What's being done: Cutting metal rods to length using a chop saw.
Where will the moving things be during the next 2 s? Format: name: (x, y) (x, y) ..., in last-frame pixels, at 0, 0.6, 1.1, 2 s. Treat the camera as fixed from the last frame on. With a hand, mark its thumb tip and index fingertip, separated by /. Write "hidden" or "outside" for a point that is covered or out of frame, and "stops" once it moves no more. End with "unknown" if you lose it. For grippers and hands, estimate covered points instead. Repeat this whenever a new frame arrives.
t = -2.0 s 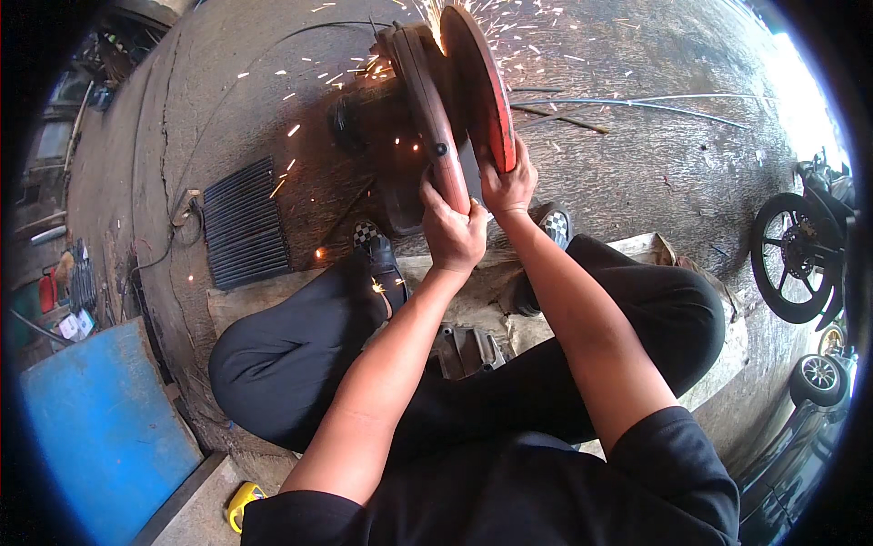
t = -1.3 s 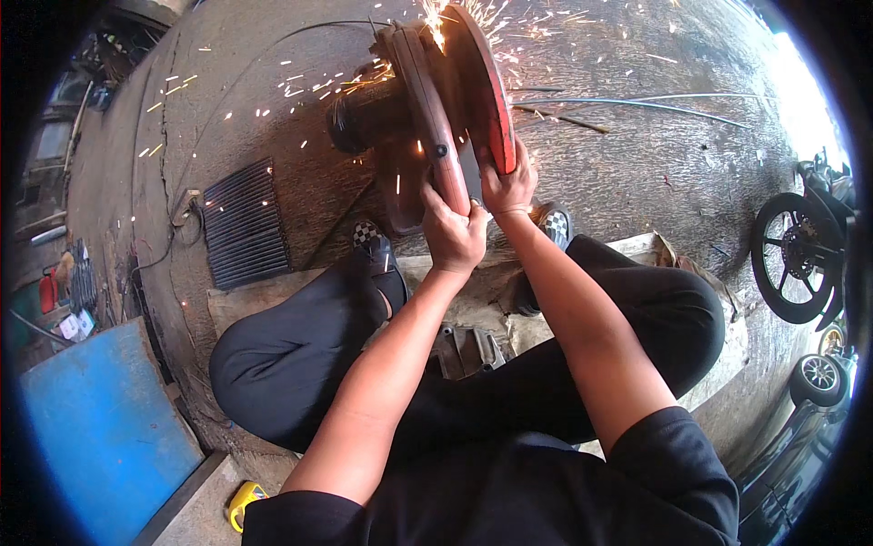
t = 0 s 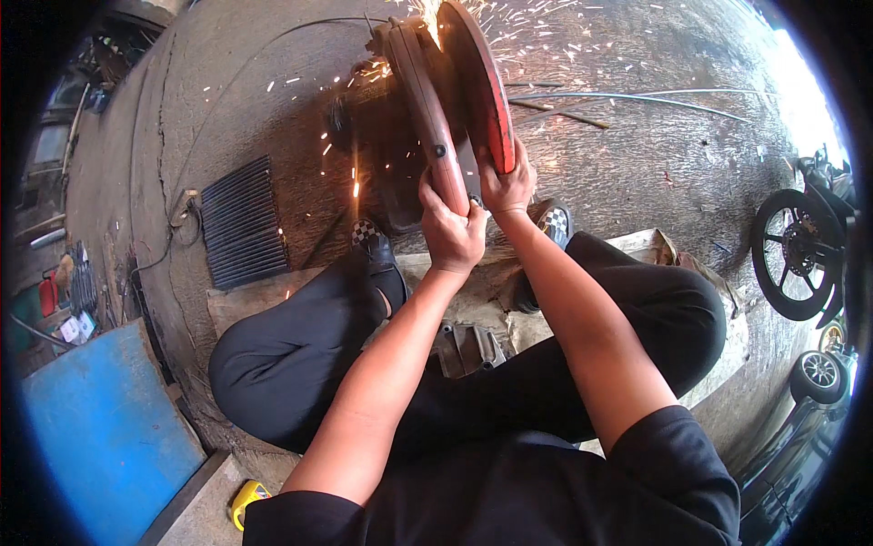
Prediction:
red chop saw: (430, 102) (429, 103) (429, 104) (413, 48)
left hand: (471, 202)/(425, 166) (471, 202)/(425, 166) (471, 205)/(424, 169) (297, 114)/(294, 103)
right hand: (482, 157)/(505, 128) (482, 156)/(506, 130) (483, 158)/(505, 131) (550, 124)/(563, 115)

